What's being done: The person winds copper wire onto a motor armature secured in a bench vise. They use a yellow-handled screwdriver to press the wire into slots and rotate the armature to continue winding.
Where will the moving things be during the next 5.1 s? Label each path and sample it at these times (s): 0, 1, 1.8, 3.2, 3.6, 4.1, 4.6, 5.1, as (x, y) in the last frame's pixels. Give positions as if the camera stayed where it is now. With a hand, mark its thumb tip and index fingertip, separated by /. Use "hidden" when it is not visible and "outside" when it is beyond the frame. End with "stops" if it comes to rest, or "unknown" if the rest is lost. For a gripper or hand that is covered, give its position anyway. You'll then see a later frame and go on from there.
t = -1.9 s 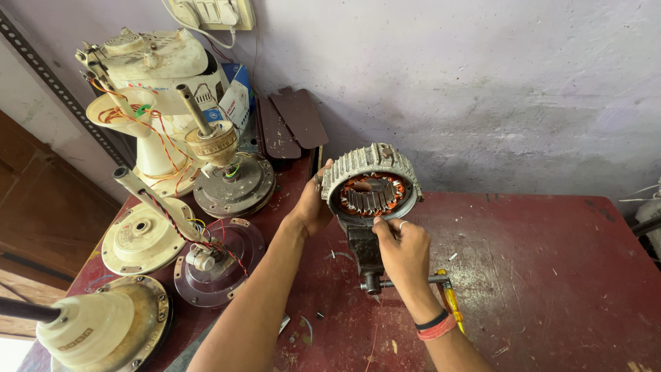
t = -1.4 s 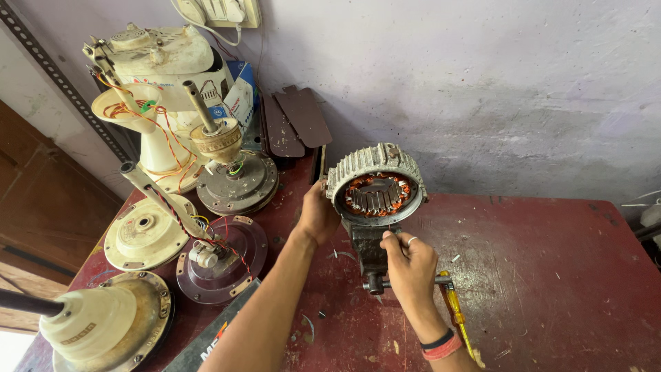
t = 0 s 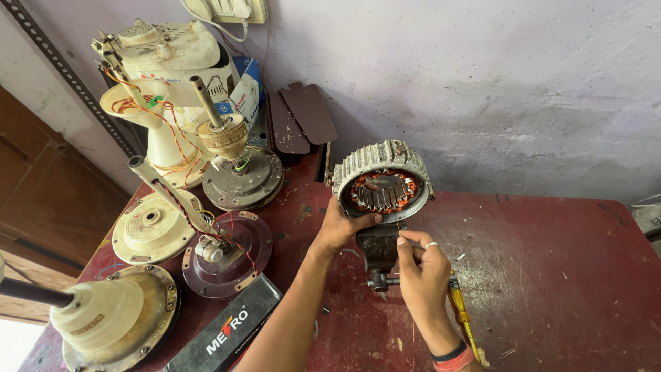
thin copper wire: (399, 230) (392, 248) (389, 236) (389, 236) (397, 245) (389, 254) (391, 249) (384, 251)
left hand: (383, 220)/(374, 192) (385, 217)/(374, 193) (381, 217)/(374, 192) (367, 221)/(339, 188) (395, 231)/(384, 227) (380, 307)/(378, 309) (381, 286)/(373, 286) (367, 308)/(378, 307)
right hand: (400, 241)/(400, 236) (394, 291)/(392, 290) (386, 210)/(392, 172) (384, 214)/(389, 187) stops

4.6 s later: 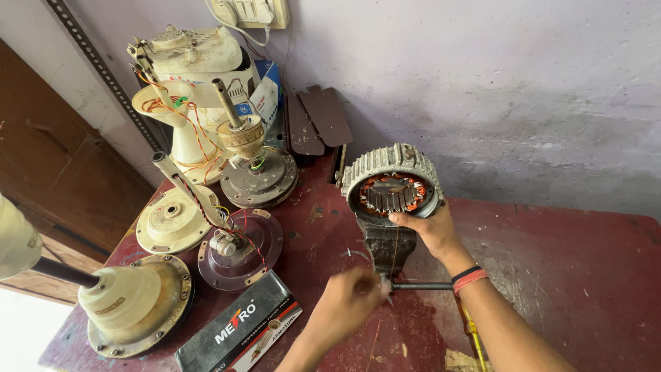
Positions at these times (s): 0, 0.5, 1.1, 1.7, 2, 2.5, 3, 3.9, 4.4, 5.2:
thin copper wire: (396, 253) (390, 255) (391, 252) (388, 260) (393, 254) (393, 250) (388, 265) (396, 255) stops
left hand: (383, 288)/(376, 288) (369, 311)/(380, 311) (387, 273)/(374, 265) (359, 339)/(366, 328) (362, 285)/(356, 274) (389, 250)/(390, 241) (351, 368)/(359, 364) (392, 220)/(386, 194) stops
right hand: (392, 218)/(396, 192) (391, 220)/(397, 192) (391, 219)/(396, 191) (391, 218)/(398, 191) (390, 218)/(396, 190) (391, 217)/(398, 190) (391, 220)/(398, 190) (395, 218)/(399, 188) (390, 222)/(397, 190) (472, 356)/(481, 347)

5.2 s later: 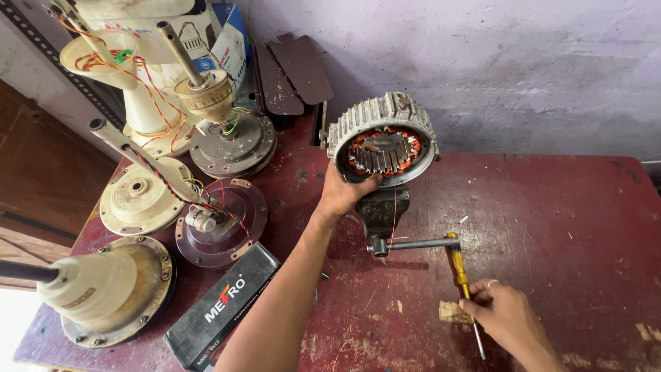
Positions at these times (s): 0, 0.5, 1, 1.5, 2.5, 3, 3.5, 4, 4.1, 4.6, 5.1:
yellow-handled screwdriver: (463, 281) (561, 250) (454, 236) (445, 239) (409, 231) (407, 226) (420, 237) (413, 240) (414, 246) (433, 259) (418, 245)
right hand: (462, 304)/(470, 294) (497, 231)/(500, 225) (419, 208)/(425, 200) (414, 206)/(422, 204) (394, 201)/(400, 202) (390, 198)/(399, 197) (400, 203)/(409, 207) (397, 206)/(405, 211) (398, 213)/(405, 218) (406, 227)/(415, 226) (390, 206)/(399, 208)

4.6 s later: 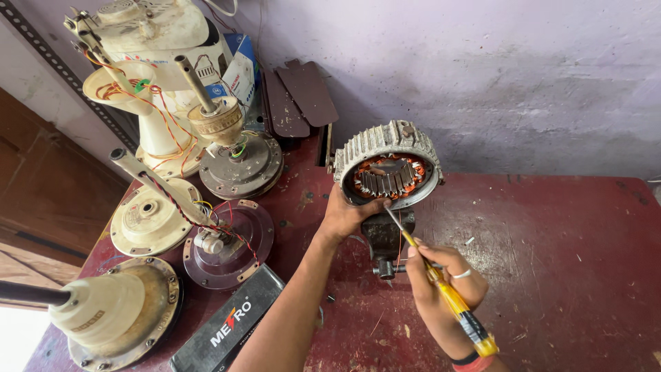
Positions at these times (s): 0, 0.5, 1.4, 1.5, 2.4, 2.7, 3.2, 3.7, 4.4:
yellow-handled screwdriver: (442, 285) (425, 270) (389, 257) (389, 255) (442, 269) (446, 261) (452, 266) (450, 270) (438, 276)
right hand: (413, 250)/(422, 249) (397, 229)/(405, 231) (373, 222)/(377, 217) (375, 219)/(379, 217) (413, 233)/(415, 228) (416, 228)/(418, 226) (422, 235)/(424, 233) (422, 231)/(427, 234) (417, 238)/(420, 237)

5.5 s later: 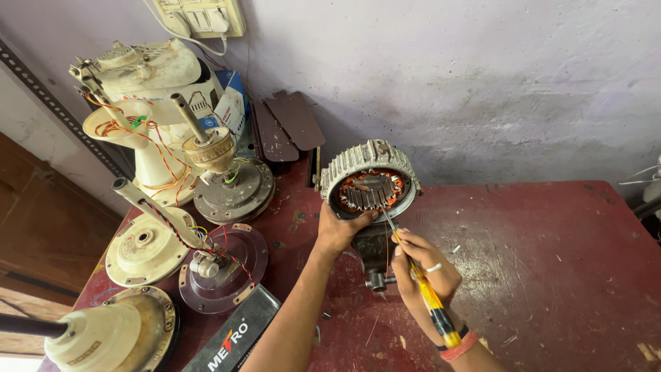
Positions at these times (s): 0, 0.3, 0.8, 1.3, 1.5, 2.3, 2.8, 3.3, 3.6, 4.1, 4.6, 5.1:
yellow-handled screwdriver: (423, 285) (422, 282) (405, 262) (403, 261) (401, 259) (402, 261) (400, 257) (420, 274) (414, 276) (412, 282) (371, 271) (373, 266)
right hand: (398, 247)/(402, 243) (398, 244)/(402, 240) (386, 230)/(388, 225) (384, 226)/(387, 224) (382, 228)/(386, 224) (383, 227)/(388, 227) (382, 221)/(387, 219) (398, 239)/(401, 239) (394, 238)/(400, 241) (384, 249)/(387, 245) (358, 240)/(359, 230) (355, 236)/(358, 228)

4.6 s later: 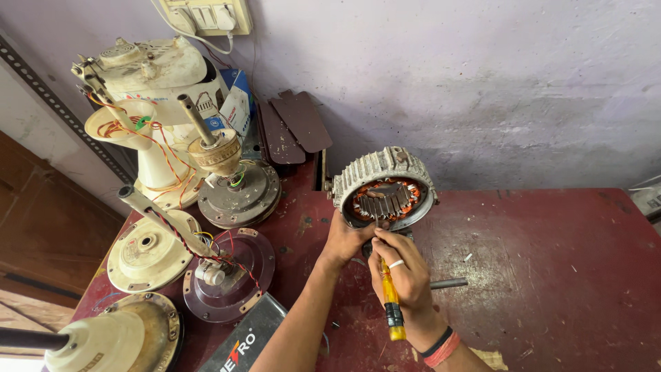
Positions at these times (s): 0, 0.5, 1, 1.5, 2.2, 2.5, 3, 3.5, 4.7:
yellow-handled screwdriver: (387, 283) (389, 278) (408, 291) (446, 283) (436, 232) (459, 226) (469, 283) (455, 293) (453, 299)
right hand: (373, 251)/(375, 241) (370, 247)/(374, 238) (385, 256)/(388, 250) (410, 250)/(411, 243) (403, 229)/(407, 231) (413, 224)/(415, 230) (429, 251)/(431, 250) (421, 253)/(425, 254) (420, 259)/(426, 258)

